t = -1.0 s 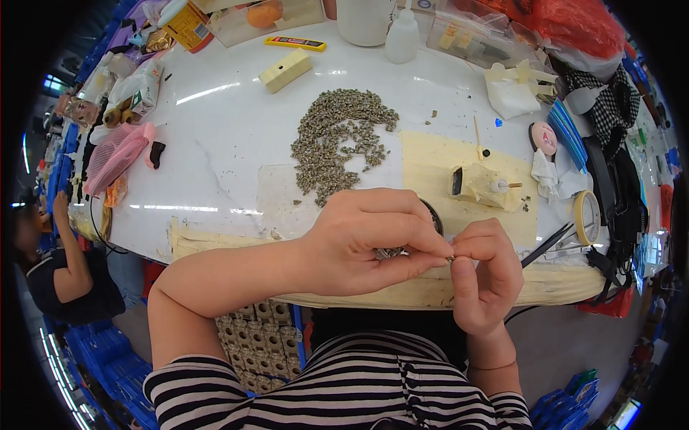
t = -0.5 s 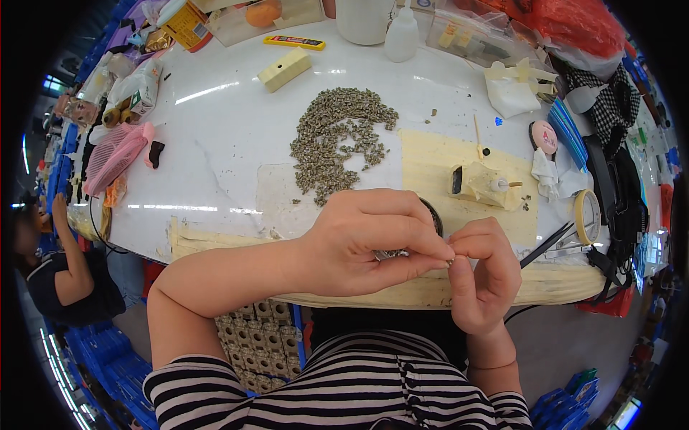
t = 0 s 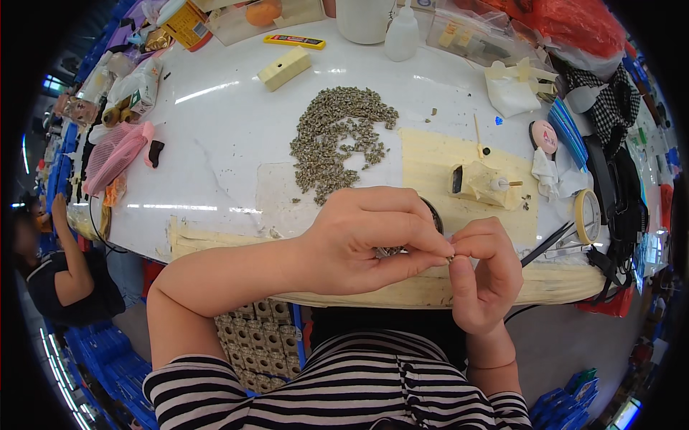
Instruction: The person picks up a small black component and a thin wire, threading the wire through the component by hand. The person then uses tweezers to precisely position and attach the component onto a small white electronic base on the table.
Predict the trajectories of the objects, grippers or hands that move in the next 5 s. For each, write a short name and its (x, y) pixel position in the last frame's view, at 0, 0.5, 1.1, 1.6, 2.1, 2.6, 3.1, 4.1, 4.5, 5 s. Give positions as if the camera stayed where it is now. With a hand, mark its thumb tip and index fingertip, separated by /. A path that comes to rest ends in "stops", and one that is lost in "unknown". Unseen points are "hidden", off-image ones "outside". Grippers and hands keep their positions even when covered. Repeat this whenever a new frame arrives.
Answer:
tiny metal component: (450, 258) (449, 256) (445, 249) (440, 236) (440, 231) stops
thin needle applicator with wooden handle: (514, 184) (514, 184) (514, 184) (514, 184) (514, 184) (514, 184) (514, 184) (536, 198) (483, 233) (478, 233)
right hand: (445, 257)/(451, 251) (446, 253)/(452, 249) (447, 252)/(452, 248) (448, 248)/(453, 236) (440, 239)/(450, 226) (441, 241)/(453, 231) (440, 238)/(450, 230) (537, 204)/(548, 200) (488, 232)/(494, 222) (486, 231)/(493, 223)

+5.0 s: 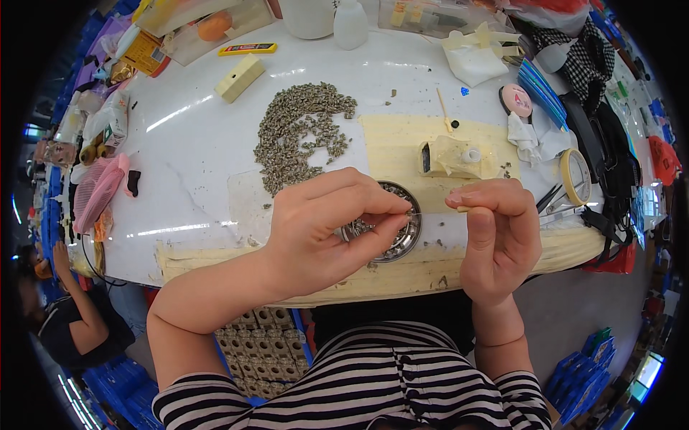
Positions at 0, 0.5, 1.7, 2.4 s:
thin needle applicator with wooden handle: (454, 211) (491, 160) (455, 211) (492, 156)
right hand: (463, 207)/(469, 198) (505, 160)/(514, 160) (457, 206)/(467, 198) (501, 156)/(514, 151)

